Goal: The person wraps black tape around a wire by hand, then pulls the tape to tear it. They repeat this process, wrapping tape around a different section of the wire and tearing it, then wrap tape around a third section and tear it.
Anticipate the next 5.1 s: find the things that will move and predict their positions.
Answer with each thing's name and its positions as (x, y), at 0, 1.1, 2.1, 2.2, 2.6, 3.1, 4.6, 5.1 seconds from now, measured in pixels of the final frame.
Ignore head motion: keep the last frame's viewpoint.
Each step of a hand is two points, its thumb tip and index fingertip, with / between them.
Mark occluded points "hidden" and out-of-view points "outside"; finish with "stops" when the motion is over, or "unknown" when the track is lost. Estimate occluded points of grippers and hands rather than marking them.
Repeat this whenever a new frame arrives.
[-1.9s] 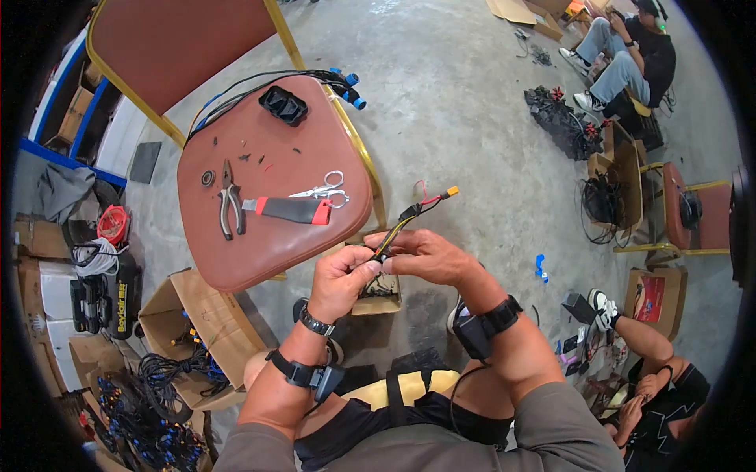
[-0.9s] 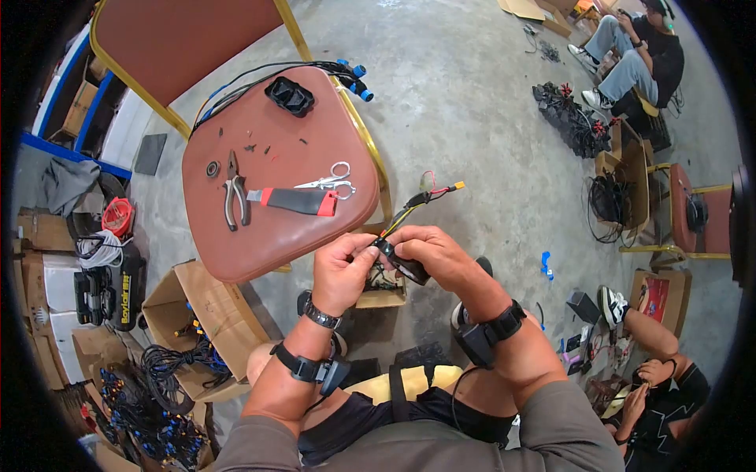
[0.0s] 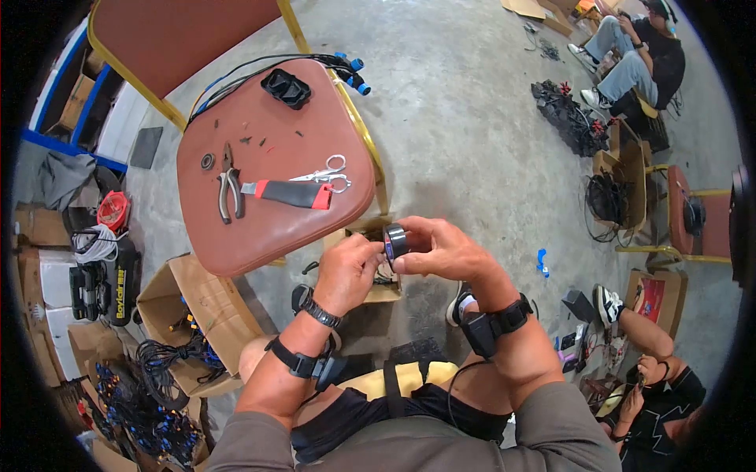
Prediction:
wire harness with yellow connector: (385, 256) (420, 265) (402, 213) (407, 218) (406, 216) (395, 202) (384, 262) (409, 264)
roll of black tape: (396, 241) (401, 243) (376, 247) (376, 232) (391, 248) (383, 244) (398, 241) (400, 252)
left hand: (377, 256)/(380, 245) (401, 276)/(404, 265) (374, 248)/(375, 237) (377, 249)/(379, 237) (369, 251)/(377, 238) (364, 243)/(370, 228) (385, 266)/(383, 262) (395, 276)/(385, 271)
right hand: (397, 263)/(387, 235) (399, 211)/(409, 244) (391, 256)/(392, 230) (386, 262)/(380, 234) (379, 266)/(375, 242) (381, 256)/(374, 242) (389, 268)/(398, 239) (391, 231)/(412, 252)

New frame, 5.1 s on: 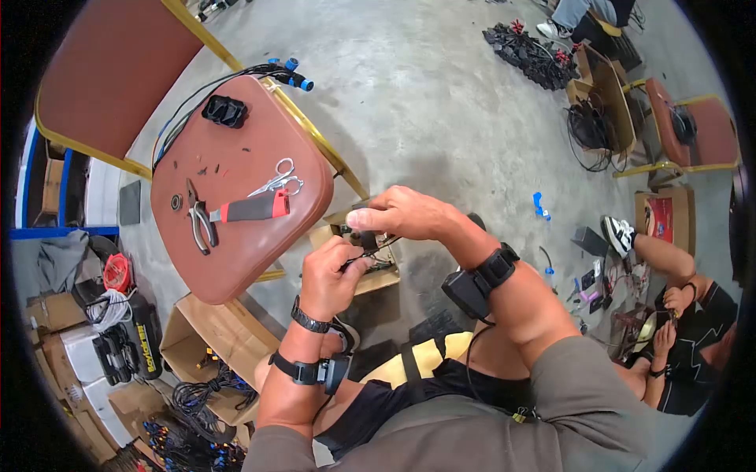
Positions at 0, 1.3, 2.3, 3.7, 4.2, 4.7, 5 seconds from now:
wire harness with yellow connector: (380, 247) (367, 237) (358, 199) (382, 247) (383, 244) (388, 247) (383, 239)
roll of black tape: (367, 237) (370, 247) (342, 234) (366, 220) (366, 227) (372, 231) (363, 228)
left hand: (369, 262)/(357, 259) (359, 251)/(357, 241) (329, 237)/(326, 229) (365, 265)/(362, 256) (364, 259)/(356, 252) (371, 263)/(366, 254) (365, 258)/(361, 251)
right hand: (348, 219)/(383, 233) (362, 200)/(368, 201) (343, 246)/(345, 238) (355, 215)/(371, 225) (349, 199)/(370, 222) (356, 202)/(388, 224) (358, 193)/(383, 204)

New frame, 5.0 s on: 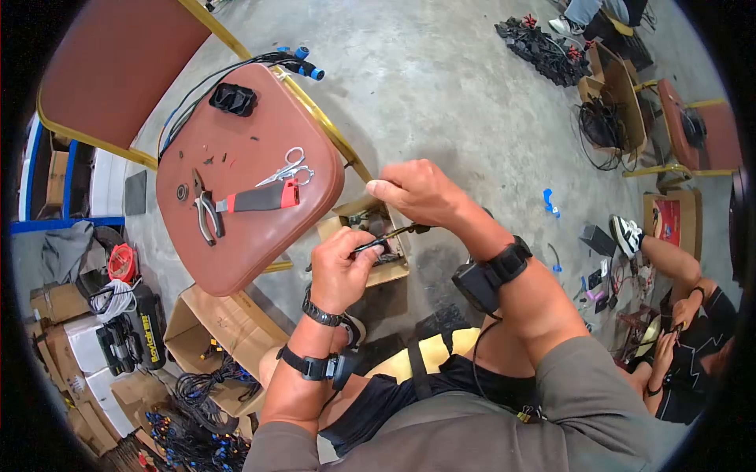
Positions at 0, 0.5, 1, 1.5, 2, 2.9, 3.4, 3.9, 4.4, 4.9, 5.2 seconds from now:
wire harness with yellow connector: (395, 232) (375, 192) (374, 195) (372, 198) (366, 193) (372, 191) (370, 251) (397, 241) (404, 244) (390, 235) (368, 224)
roll of black tape: (375, 221) (359, 216) (358, 224) (376, 220) (361, 227) (389, 243) (371, 232) (374, 206) (369, 212) (376, 205) (352, 211)
left hand: (376, 252)/(372, 243) (355, 232)/(351, 232) (353, 239)/(353, 231) (358, 240)/(361, 230) (346, 234)/(353, 218) (350, 230)/(349, 221) (369, 247)/(371, 243) (376, 256)/(372, 250) (388, 260)/(386, 245) (378, 248)/(373, 241) (362, 235)/(359, 231)
right hand: (370, 184)/(396, 196) (382, 229)/(385, 214) (367, 227)/(352, 218) (366, 233)/(363, 225) (363, 226)/(362, 229) (365, 233)/(357, 222) (381, 259)/(377, 224) (370, 220)/(382, 222) (359, 211)/(382, 217) (361, 196)/(379, 205) (377, 214)/(381, 220)

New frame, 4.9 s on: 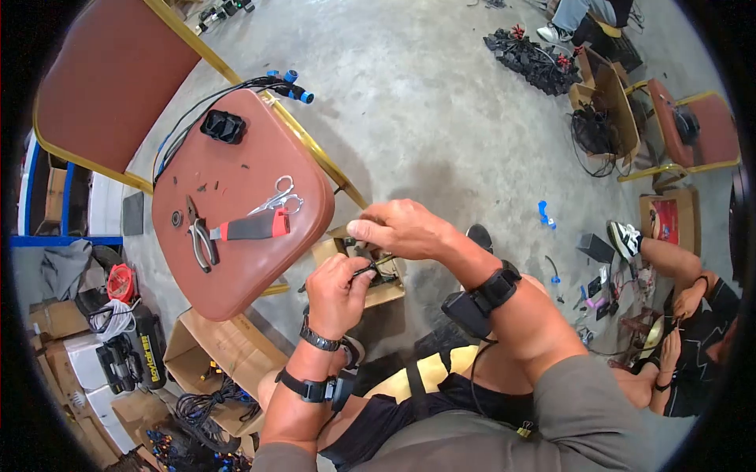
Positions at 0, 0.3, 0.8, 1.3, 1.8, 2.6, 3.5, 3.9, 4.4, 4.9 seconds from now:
wire harness with yellow connector: (380, 261) (357, 251) (361, 222) (355, 223) (360, 218) (385, 258) (392, 269) (389, 264) (368, 228) (361, 222)
roll of black tape: (365, 231) (342, 238) (348, 253) (347, 259) (370, 271) (358, 257) (372, 251) (368, 248) (337, 235) (347, 253)
left hand: (369, 274)/(364, 268) (353, 261)/(350, 257) (343, 262)/(340, 257) (331, 265)/(336, 251) (339, 256)/(339, 243) (359, 278)/(360, 273) (370, 285)/(374, 276) (373, 278)/(374, 269) (338, 257)/(334, 252) (336, 263)/(334, 252)
right hand: (350, 224)/(370, 231) (364, 243)/(370, 248) (356, 267)/(334, 233) (354, 270)/(346, 256) (353, 260)/(351, 260) (372, 281)/(369, 249) (354, 223)/(383, 251) (355, 226)/(392, 245) (362, 276)/(380, 272) (347, 279)/(335, 223)

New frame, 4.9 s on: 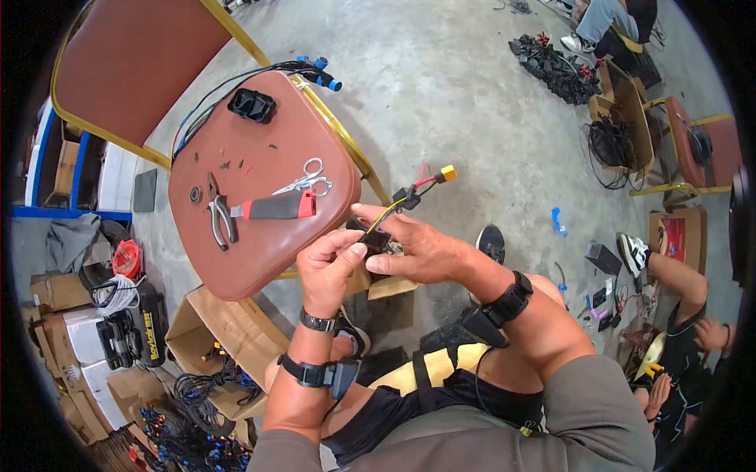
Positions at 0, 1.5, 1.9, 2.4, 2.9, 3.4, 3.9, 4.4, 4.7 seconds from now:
wire harness with yellow connector: (390, 209) (396, 208) (375, 261) (409, 256) (421, 257) (396, 242) (385, 203) (382, 204) (378, 198)
roll of black tape: (373, 238) (385, 246) (392, 242) (393, 244) (397, 239) (390, 257) (384, 240) stops
left hand: (362, 248)/(360, 237) (365, 245)/(367, 232) (378, 262)/(381, 255) (386, 270)/(382, 268) (396, 273)/(390, 267) (385, 257)/(381, 251) (364, 247)/(362, 238) (355, 245)/(356, 227) (350, 240)/(346, 219)
right hand: (372, 265)/(363, 208) (379, 272)/(365, 231) (386, 274)/(403, 240) (376, 229)/(410, 242) (381, 202)/(411, 247) (395, 206)/(408, 211) (379, 259)/(367, 220) (376, 251)/(367, 235) (378, 252)/(369, 233)

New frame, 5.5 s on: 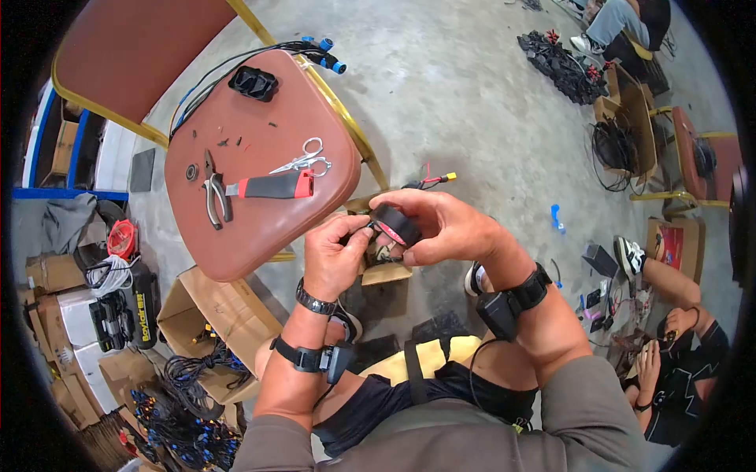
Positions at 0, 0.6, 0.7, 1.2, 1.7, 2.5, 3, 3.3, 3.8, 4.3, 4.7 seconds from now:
wire harness with yellow connector: (405, 189) (418, 241) (421, 242) (421, 245) (399, 230) (385, 200) (366, 185) (373, 186) (367, 189) (388, 196) (411, 232)
roll of black tape: (396, 225) (402, 211) (401, 212) (397, 213) (399, 259) (369, 226) (369, 228) (378, 225) (379, 227) (372, 239) (384, 232)
left hand: (365, 230)/(367, 222) (388, 258)/(387, 253) (390, 259)/(389, 253) (393, 258)/(393, 247) (379, 247)/(376, 239) (364, 239)/(363, 231) (353, 231)/(357, 221) (355, 230)/(359, 221) (353, 226)/(358, 213) (364, 233)/(370, 217) (383, 251)/(387, 246)
right hand: (403, 260)/(372, 211) (395, 214)/(404, 220) (392, 213)/(403, 221) (383, 201)/(402, 221) (390, 191)/(395, 191) (368, 248)/(357, 223) (376, 227)/(362, 218) (381, 235)/(370, 218) (377, 234)/(367, 220) (382, 262)/(364, 223) (396, 256)/(395, 222)

